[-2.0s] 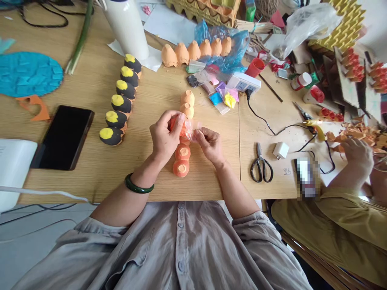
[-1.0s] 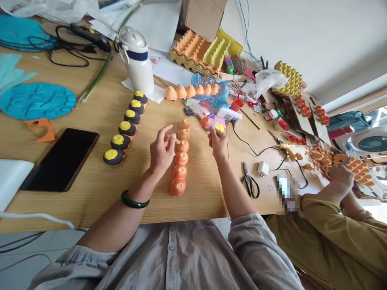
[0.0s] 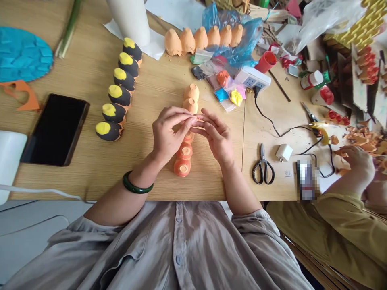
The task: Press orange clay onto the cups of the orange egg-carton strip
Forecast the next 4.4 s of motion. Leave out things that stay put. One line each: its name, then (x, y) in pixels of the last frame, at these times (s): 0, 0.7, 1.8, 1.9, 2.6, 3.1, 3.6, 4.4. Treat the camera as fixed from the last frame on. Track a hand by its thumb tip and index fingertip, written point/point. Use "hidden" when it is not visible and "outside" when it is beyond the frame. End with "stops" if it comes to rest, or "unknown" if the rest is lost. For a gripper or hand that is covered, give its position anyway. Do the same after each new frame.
small piece of orange clay: (195, 118) (203, 124) (203, 124) (203, 125) (202, 125) stops
left hand: (193, 117)/(196, 118) (198, 122)/(201, 120) (199, 123)/(205, 118) (200, 125)/(205, 117) (200, 122)/(203, 123) (202, 126)/(203, 122) (202, 125)/(202, 125) (203, 127)/(204, 122)
right hand: (204, 120)/(202, 111) (206, 106)/(194, 131) (201, 110)/(200, 131) (201, 110)/(200, 131) (196, 114)/(199, 132) stops

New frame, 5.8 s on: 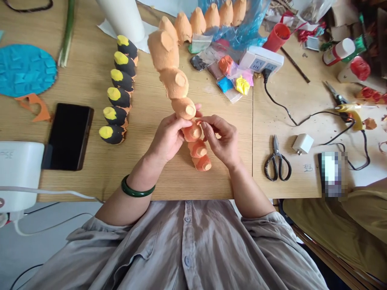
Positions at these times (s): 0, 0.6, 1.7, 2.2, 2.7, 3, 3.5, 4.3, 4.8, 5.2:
orange egg-carton strip partly covered in clay: (186, 115) (188, 118) (188, 119) (191, 115) (191, 117) (190, 118) (190, 118) (192, 115) (196, 113) (198, 110)
small piece of orange clay: (197, 122) (196, 124) (207, 125) (204, 124) (203, 125) (200, 126) (200, 124) (201, 121) (204, 121) (207, 119)
left hand: (191, 123)/(200, 115) (196, 124)/(201, 117) (197, 125)/(195, 96) (198, 114)/(197, 113) (200, 122)/(196, 116) (204, 122)/(195, 116) (204, 122)/(189, 106) (198, 114)/(195, 104) (207, 129)/(195, 104) (209, 134)/(198, 100)
right hand: (197, 119)/(195, 128) (196, 126)/(191, 127) (205, 110)/(208, 134) (201, 126)/(207, 134) (201, 125)/(208, 133) (197, 122)/(208, 134) (194, 122)/(200, 132) (197, 114)/(201, 128) (200, 113)/(205, 128) (204, 113)/(210, 125)

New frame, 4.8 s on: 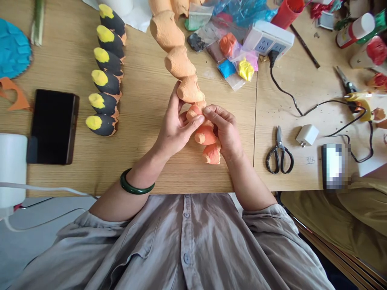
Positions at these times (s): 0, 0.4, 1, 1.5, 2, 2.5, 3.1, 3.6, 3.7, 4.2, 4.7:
orange egg-carton strip partly covered in clay: (193, 100) (196, 97) (193, 99) (189, 98) (186, 95) (183, 93) (190, 102) (189, 105) (189, 105) (182, 105) (177, 103)
small piece of orange clay: (203, 110) (206, 108) (202, 110) (199, 108) (214, 99) (214, 98) (203, 108) (198, 111) (198, 111) (193, 113) (189, 113)
left hand: (206, 119)/(193, 91) (209, 124)/(196, 85) (203, 118)/(196, 89) (199, 108)/(187, 83) (199, 107)/(188, 87) (199, 111)/(186, 87) (195, 111)/(194, 100) (195, 108)/(190, 107) (197, 108)/(190, 106) (190, 109)/(181, 107) (183, 106)/(171, 103)
right hand: (198, 100)/(204, 118) (203, 101)/(209, 115) (197, 101)/(204, 119) (197, 103)/(200, 111) (212, 95)/(211, 94) (208, 92)/(211, 99) (203, 105)/(202, 108) (191, 115)/(192, 119) (189, 116)/(192, 119) (193, 117)/(187, 117) (195, 119)/(186, 113)

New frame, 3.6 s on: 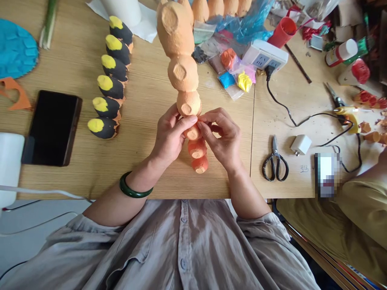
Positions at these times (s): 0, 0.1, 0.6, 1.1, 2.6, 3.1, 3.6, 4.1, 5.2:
orange egg-carton strip partly covered in clay: (190, 113) (191, 113) (184, 113) (179, 110) (173, 105) (175, 108) (178, 110) (182, 109) (197, 115)
small piece of orange clay: (199, 119) (199, 119) (195, 121) (191, 120) (202, 119) (191, 121) (191, 125) hidden hidden
left hand: (197, 116)/(192, 114) (199, 116)/(192, 114) (191, 117)/(183, 114) (185, 113)/(174, 110) (175, 105)/(168, 103) (179, 101)/(173, 108) (186, 111)/(175, 112) (186, 108)/(181, 107) (196, 115)/(187, 126)
right hand: (193, 123)/(194, 126) (191, 124)/(193, 126) (195, 124)/(188, 124) (196, 126)/(187, 120) (204, 120)/(196, 121) (193, 125)/(188, 124) (192, 126)/(188, 128) (205, 105)/(194, 124) (199, 122)/(196, 123)

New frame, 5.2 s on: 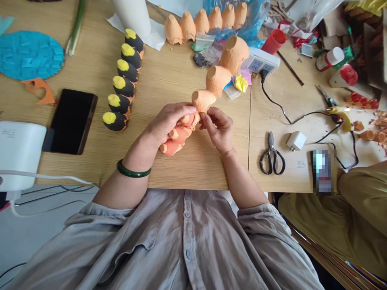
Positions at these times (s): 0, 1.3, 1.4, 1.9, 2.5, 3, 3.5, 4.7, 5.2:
left hand: (197, 108)/(189, 118) (199, 121)/(190, 120) (200, 123)/(191, 118) (205, 111)/(199, 122) (202, 123)/(195, 117) (203, 131)/(199, 122) (208, 127)/(202, 120) (202, 131)/(196, 127) (202, 124)/(202, 114)
right hand: (200, 115)/(198, 117) (193, 109)/(200, 118) (192, 106)/(200, 118) (199, 100)/(205, 115) (201, 101)/(205, 114) (201, 105)/(204, 115) (201, 104)/(205, 114) (196, 104)/(202, 115) (196, 99)/(200, 115)

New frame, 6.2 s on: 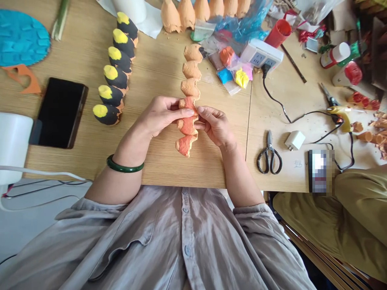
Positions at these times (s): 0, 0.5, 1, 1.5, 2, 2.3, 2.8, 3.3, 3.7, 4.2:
orange egg-carton strip partly covered in clay: (189, 97) (188, 98) (191, 94) (198, 88) (195, 93) (198, 100) (199, 97) (203, 89) (206, 98) (207, 97)
left hand: (199, 113)/(192, 113) (195, 115)/(187, 117) (197, 115)/(188, 115) (192, 104)/(197, 99) (200, 108)/(194, 102) (203, 109)/(193, 109) (203, 107)/(196, 103) (204, 110)/(200, 96) (206, 118)/(203, 111) (210, 108)/(206, 99)
right hand: (190, 103)/(195, 111) (193, 109)/(191, 115) (200, 107)/(196, 112) (208, 101)/(205, 107) (193, 108)/(195, 114) (193, 113)/(197, 123) (199, 97)/(198, 117) (205, 96)/(201, 116) (208, 89)/(204, 111) (202, 101)/(203, 121)

